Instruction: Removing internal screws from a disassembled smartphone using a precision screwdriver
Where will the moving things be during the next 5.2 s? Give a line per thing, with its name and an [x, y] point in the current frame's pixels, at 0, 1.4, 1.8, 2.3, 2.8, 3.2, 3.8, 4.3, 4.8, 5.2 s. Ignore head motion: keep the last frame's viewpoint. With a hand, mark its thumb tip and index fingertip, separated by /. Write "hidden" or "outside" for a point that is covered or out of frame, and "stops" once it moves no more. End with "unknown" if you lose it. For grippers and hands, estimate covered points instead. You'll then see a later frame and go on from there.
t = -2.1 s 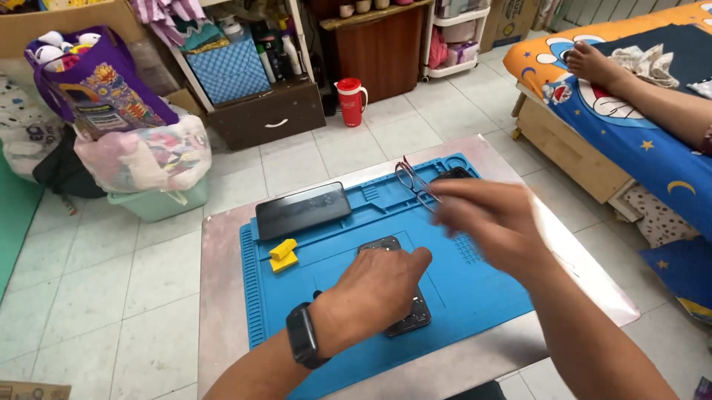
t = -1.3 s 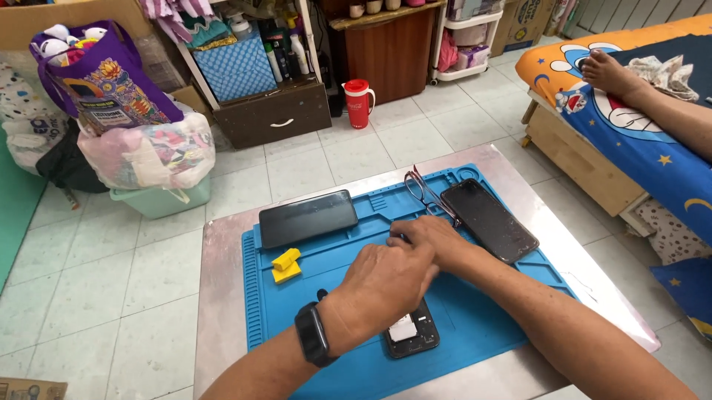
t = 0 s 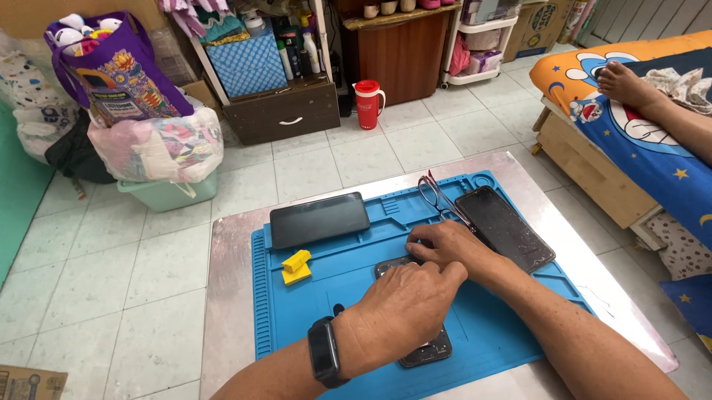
left hand: [424, 303]/[442, 294] [443, 278]/[428, 254] [443, 283]/[426, 254] [430, 296]/[439, 295] [430, 294]/[433, 304] [433, 312]/[443, 309] [424, 290]/[444, 281] [424, 302]/[444, 302] [434, 300]/[450, 302] [441, 303]/[450, 306]

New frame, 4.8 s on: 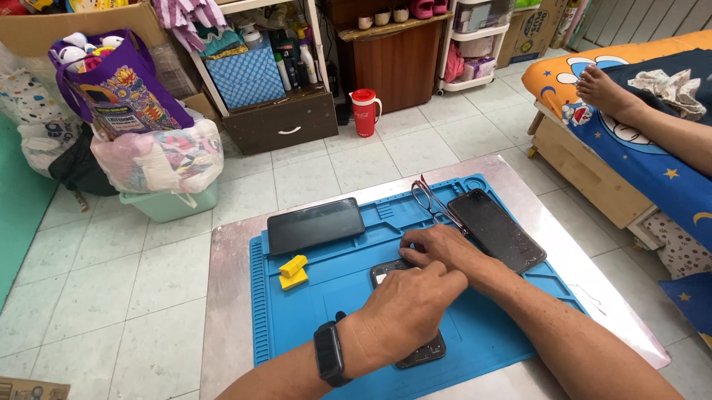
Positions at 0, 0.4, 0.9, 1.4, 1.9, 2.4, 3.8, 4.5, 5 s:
left hand: [427, 300]/[442, 302] [434, 303]/[443, 306] [428, 296]/[436, 297] [431, 295]/[423, 296] [416, 290]/[426, 286] [418, 303]/[429, 305] [417, 291]/[427, 296] [422, 289]/[436, 261] [410, 296]/[421, 296]

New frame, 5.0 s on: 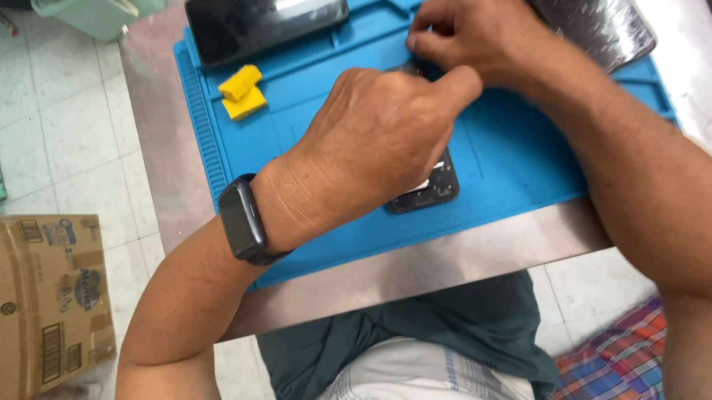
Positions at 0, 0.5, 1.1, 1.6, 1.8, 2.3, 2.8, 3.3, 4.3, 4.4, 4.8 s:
left hand: [420, 113]/[438, 111] [439, 99]/[435, 93] [455, 108]/[440, 112] [444, 117]/[460, 118] [460, 116]/[457, 113] [459, 127]/[458, 132] [450, 113]/[445, 107] [466, 127]/[461, 123] [483, 135]/[459, 140] [462, 144]/[456, 150] [460, 115]/[443, 132]

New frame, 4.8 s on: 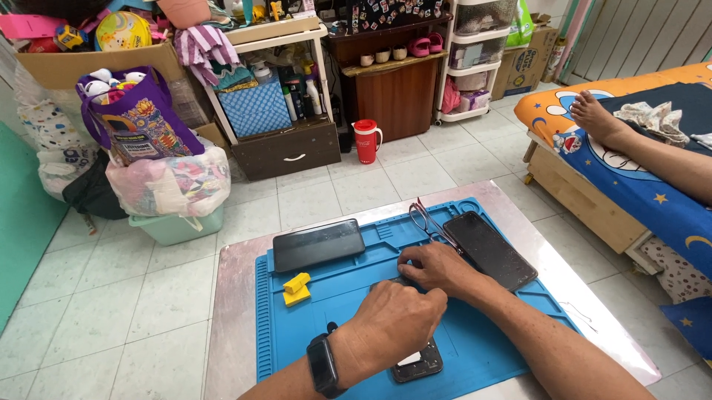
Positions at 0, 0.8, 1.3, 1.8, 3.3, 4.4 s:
left hand: [430, 307]/[422, 318] [426, 325]/[429, 328] [439, 319]/[429, 323] [404, 337]/[427, 325] [434, 316]/[430, 321] [434, 314]/[428, 313]

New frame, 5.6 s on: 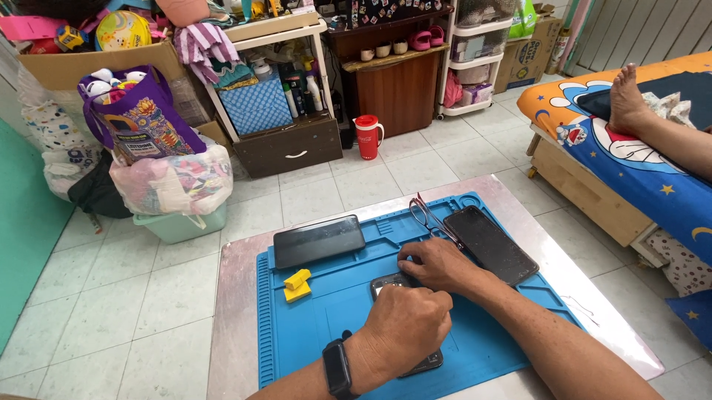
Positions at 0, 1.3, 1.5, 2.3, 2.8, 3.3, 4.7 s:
left hand: [444, 306]/[432, 322] [413, 313]/[410, 312] [435, 305]/[425, 306] [430, 289]/[419, 275] [433, 294]/[422, 281] [431, 296]/[427, 294] [430, 297]/[433, 283]

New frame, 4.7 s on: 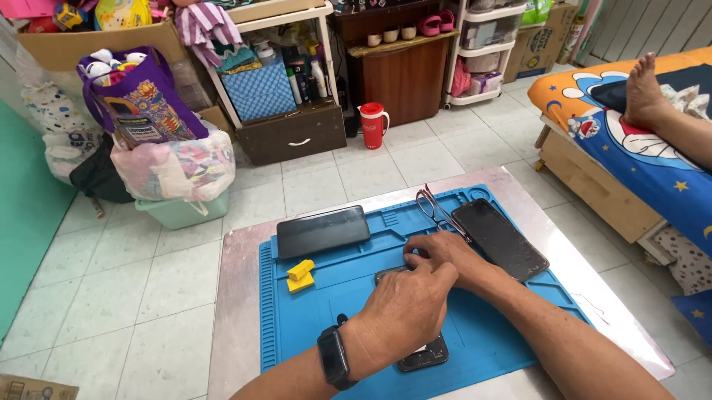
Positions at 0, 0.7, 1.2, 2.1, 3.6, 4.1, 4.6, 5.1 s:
left hand: [437, 291]/[440, 277] [423, 279]/[424, 265] [432, 290]/[427, 276] [444, 278]/[423, 276] unknown
right hand: [408, 259]/[409, 262] [416, 264]/[410, 261] [406, 257]/[408, 263] [420, 306]/[388, 266] [397, 290]/[398, 273] [399, 295]/[398, 294] [407, 290]/[393, 277] [401, 297]/[386, 295]

